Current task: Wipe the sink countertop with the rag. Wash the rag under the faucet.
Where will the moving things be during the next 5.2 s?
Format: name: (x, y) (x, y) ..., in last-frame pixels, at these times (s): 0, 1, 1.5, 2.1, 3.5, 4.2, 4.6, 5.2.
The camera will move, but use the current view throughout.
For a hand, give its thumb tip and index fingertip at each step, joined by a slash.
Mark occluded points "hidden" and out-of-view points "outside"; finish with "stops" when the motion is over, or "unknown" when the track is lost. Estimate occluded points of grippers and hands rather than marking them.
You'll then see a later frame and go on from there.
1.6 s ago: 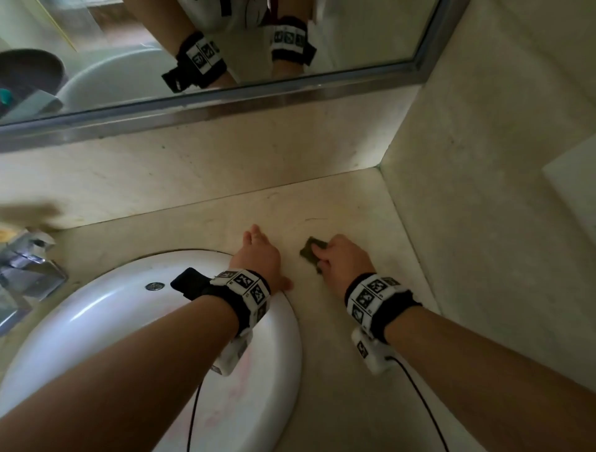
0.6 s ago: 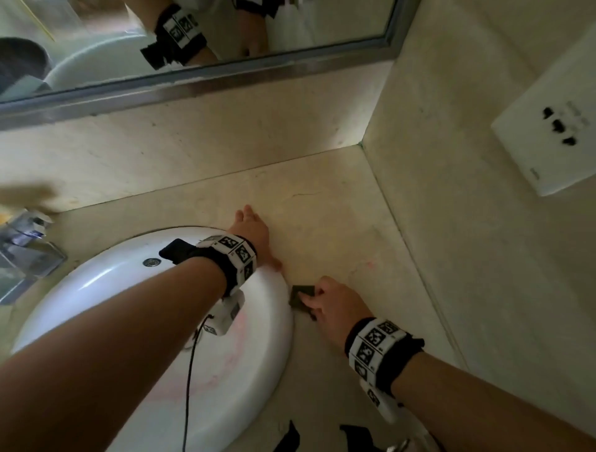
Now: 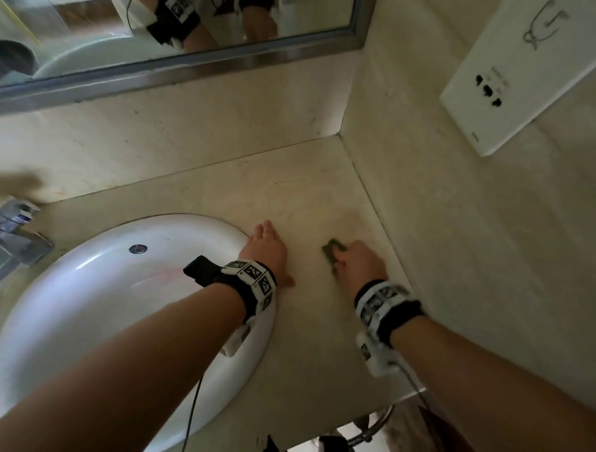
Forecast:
dark green rag: (332, 252) hidden hidden (274, 296) (47, 338) (48, 311) (60, 303) (65, 289)
left hand: (295, 281)/(269, 223) (270, 249)/(269, 218) (253, 258)/(250, 261) (237, 302)/(239, 278) (5, 319)/(28, 311) (56, 316)/(43, 287) (64, 294)/(58, 285) (60, 280)/(52, 263)

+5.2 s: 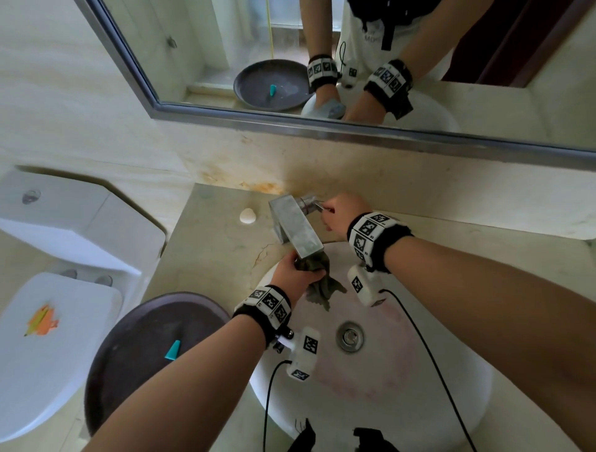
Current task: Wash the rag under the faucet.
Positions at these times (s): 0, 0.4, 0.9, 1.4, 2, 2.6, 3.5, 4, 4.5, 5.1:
dark green rag: (320, 280) (318, 277) (307, 288) (302, 288) (309, 278) (314, 279) (322, 282) (319, 288) (322, 293) (313, 267)
left hand: (323, 272)/(315, 254) (319, 272)/(314, 250) (302, 290)/(310, 264) (305, 287)/(307, 267) (304, 266)/(300, 252) (308, 257)/(309, 264) (315, 282)/(315, 273) (310, 259)/(312, 267) (313, 266)/(309, 261) (323, 278)/(316, 259)
right hand: (326, 210)/(325, 219) (327, 206)/(323, 216) (312, 252)/(303, 253) (301, 262)/(299, 253) (312, 259)/(316, 261) (318, 273)/(319, 270) (325, 265)/(319, 266) (315, 256)/(314, 268) (318, 270)/(314, 277) (325, 271)/(325, 266)

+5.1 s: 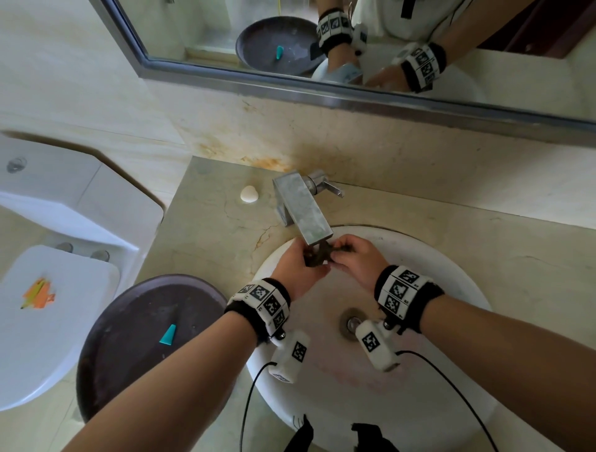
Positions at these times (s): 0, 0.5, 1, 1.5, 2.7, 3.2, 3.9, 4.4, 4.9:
left hand: (329, 266)/(322, 244) (323, 261)/(326, 266) (327, 260)/(325, 255) (314, 265)/(319, 258) (324, 275)/(324, 277) (323, 269)/(320, 245) (319, 252)/(320, 251) (330, 269)/(327, 258) (318, 243)/(320, 248)
right hand: (331, 258)/(332, 253) (321, 244)/(321, 246) (325, 242)/(319, 248) (337, 261)/(327, 242) (339, 258)/(336, 251) (326, 253)/(322, 242) (316, 241)/(314, 236) (325, 245)/(321, 240) (322, 243)/(331, 263)

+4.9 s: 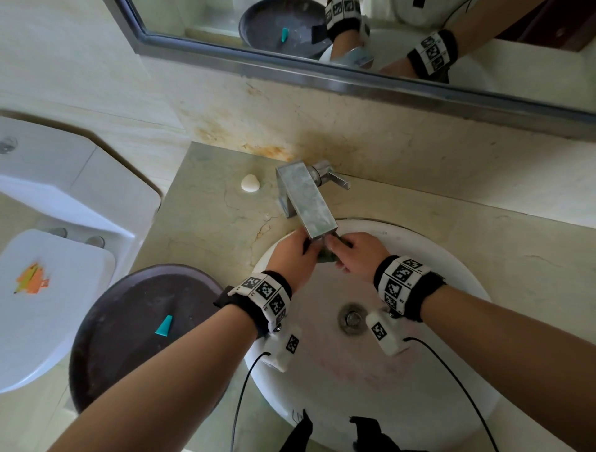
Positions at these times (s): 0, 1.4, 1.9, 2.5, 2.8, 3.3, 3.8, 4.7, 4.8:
left hand: (321, 237)/(323, 241) (330, 265)/(325, 236) (319, 251)/(321, 252) (326, 251)/(323, 251) (337, 262)/(329, 259) (305, 240)/(313, 237) (320, 251)/(324, 243) (328, 237)/(326, 244) (333, 234)/(328, 246)
right hand: (325, 236)/(334, 257) (328, 244)/(318, 235) (324, 225)/(320, 225) (325, 235)/(322, 253) (324, 237)/(317, 254) (328, 250)/(332, 251) (335, 239)/(330, 231) (323, 256)/(328, 241) (320, 260)/(327, 243)

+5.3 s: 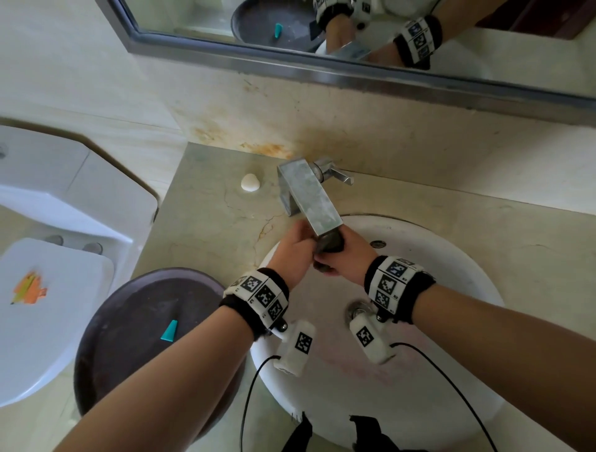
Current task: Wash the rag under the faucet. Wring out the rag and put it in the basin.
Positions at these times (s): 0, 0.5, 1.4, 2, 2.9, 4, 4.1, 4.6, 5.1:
dark green rag: (328, 248) (330, 238) (325, 248) (351, 274) hidden (480, 345) (510, 340) hidden hidden
left hand: (319, 245)/(326, 226) (300, 245)/(313, 232) (327, 243)/(330, 227) (360, 263)/(354, 254) (490, 354)/(499, 334) (451, 314)/(456, 305) (459, 316)/(473, 303) (482, 348)/(478, 329) (436, 329)/(423, 326)
right hand: (312, 254)/(317, 232) (308, 245)/(309, 246) (349, 205)/(342, 174) (330, 307)/(361, 246) (481, 415)/(530, 425) (465, 340)/(461, 362) (508, 302)/(470, 361) (464, 426)/(493, 410) (430, 352)/(438, 356)

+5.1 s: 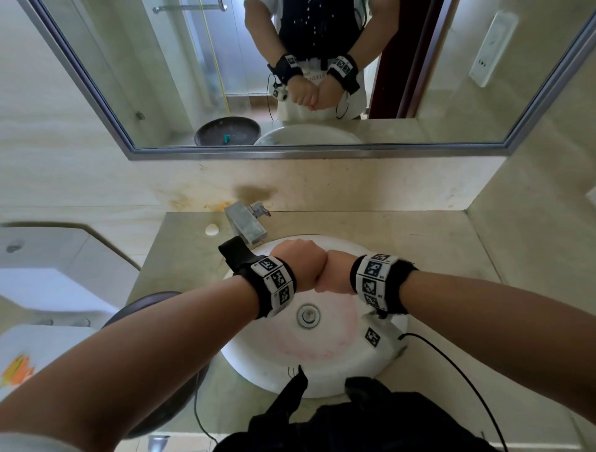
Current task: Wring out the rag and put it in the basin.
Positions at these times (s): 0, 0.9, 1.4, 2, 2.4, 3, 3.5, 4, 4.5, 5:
dark green rag: hidden (308, 265) (294, 263) (262, 288) (208, 290) (148, 309) (149, 333) (147, 358) (155, 369) (165, 372)
left hand: (315, 268)/(310, 271) (305, 280)/(301, 257) (285, 278)/(286, 250) (234, 269)/(242, 268) (188, 262)/(190, 274) (119, 277)/(119, 284) (130, 334)/(132, 312) (125, 341)/(123, 338) (132, 362)/(148, 360) (147, 370)/(151, 359)
right hand: (317, 285)/(324, 288) (317, 256)/(317, 257) (300, 263)/(299, 252) (250, 281)/(249, 274) (229, 279)/(223, 271) (167, 292)/(171, 280) (140, 309)/(151, 306) (162, 333)/(161, 329) (169, 357)/(172, 350) (176, 357)/(174, 331)

